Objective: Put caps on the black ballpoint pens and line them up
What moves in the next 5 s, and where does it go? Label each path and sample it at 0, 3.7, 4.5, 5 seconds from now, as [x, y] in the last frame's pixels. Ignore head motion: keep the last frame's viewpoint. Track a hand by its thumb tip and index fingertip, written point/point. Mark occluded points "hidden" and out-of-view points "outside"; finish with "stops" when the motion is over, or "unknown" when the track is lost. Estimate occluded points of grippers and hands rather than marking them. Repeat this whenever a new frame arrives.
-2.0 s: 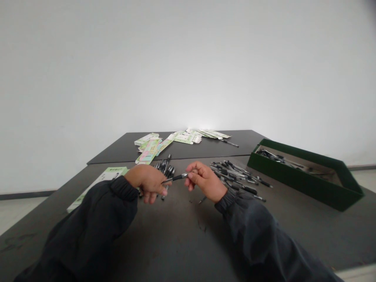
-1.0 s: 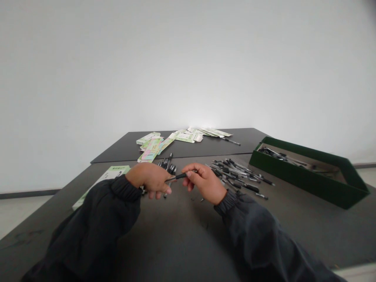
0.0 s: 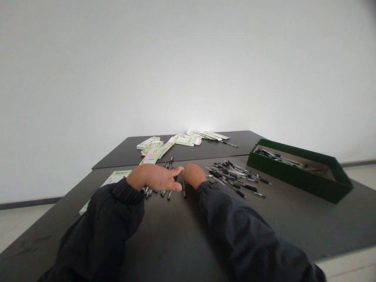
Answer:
capped black ballpoint pen: [184, 186] [173, 176] stops
left hand: [181, 189]/[182, 168] [173, 213]/[174, 213] [174, 212]/[178, 213] [171, 202]/[175, 195]
right hand: [180, 171]/[184, 175] [197, 128]/[197, 144] [216, 118]/[214, 127] [219, 156]/[220, 153]

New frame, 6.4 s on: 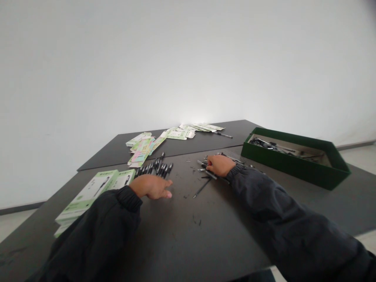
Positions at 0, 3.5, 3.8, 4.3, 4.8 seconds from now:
thin black ink refill: hidden [195, 168] [188, 172] [187, 176] [187, 177]
right hand: [208, 167]/[211, 167] [197, 168]/[195, 168] [192, 173]/[188, 172] [191, 178]/[186, 175] [191, 179]/[187, 177]

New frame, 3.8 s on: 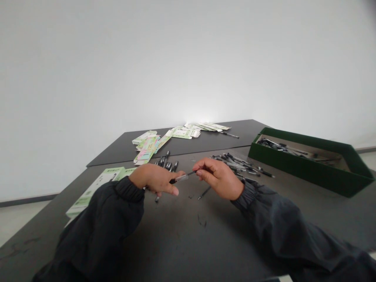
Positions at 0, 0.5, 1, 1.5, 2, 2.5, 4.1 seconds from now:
thin black ink refill: [194, 172] [192, 176] [192, 177] [221, 146] [220, 151] hidden hidden
left hand: [178, 194]/[183, 175] [178, 197]/[183, 177] [178, 197]/[182, 181] [178, 196]/[181, 177] [176, 194]/[180, 178] [178, 196]/[181, 185] unknown
right hand: [198, 173]/[193, 172] [197, 179]/[192, 175] [197, 179]/[192, 177] [220, 146]/[220, 144] [220, 151]/[217, 151] [185, 185]/[187, 181] [182, 188]/[185, 183]

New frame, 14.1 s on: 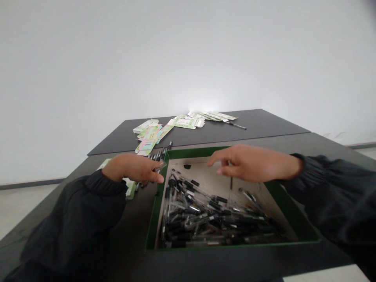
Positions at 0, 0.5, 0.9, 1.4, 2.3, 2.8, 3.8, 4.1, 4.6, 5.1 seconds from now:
left hand: [161, 180]/[160, 177] [162, 182]/[159, 180] [163, 183]/[159, 184] [163, 184]/[158, 186] [163, 185]/[160, 187] [165, 185]/[160, 187] [163, 186]/[157, 189] [164, 185]/[160, 189] [164, 186]/[157, 192] [164, 188]/[157, 191]
right hand: [220, 174]/[212, 169] [215, 188]/[205, 188] [213, 194]/[199, 189] [197, 193]/[179, 189] [187, 185]/[180, 182] [194, 179]/[192, 175] [199, 178]/[191, 175] [202, 168]/[198, 158] [208, 193]/[200, 193] [201, 213]/[192, 211]

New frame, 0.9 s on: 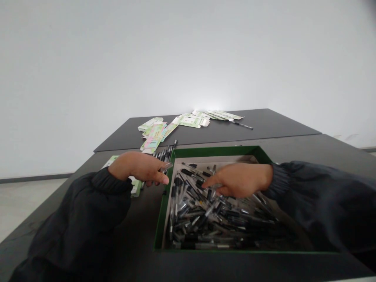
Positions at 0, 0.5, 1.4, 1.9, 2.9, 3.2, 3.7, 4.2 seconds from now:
left hand: [167, 182]/[163, 183] [167, 183]/[162, 185] [168, 184]/[164, 185] [169, 184]/[164, 186] [168, 185]/[161, 188] [168, 184]/[164, 188] [169, 185]/[161, 190] [168, 186]/[161, 190]
right hand: [219, 195]/[204, 189] [202, 193]/[183, 188] [191, 184]/[184, 181] [199, 178]/[196, 175] [204, 178]/[196, 175] [207, 167]/[202, 157] [213, 193]/[205, 193] [206, 214]/[197, 211]

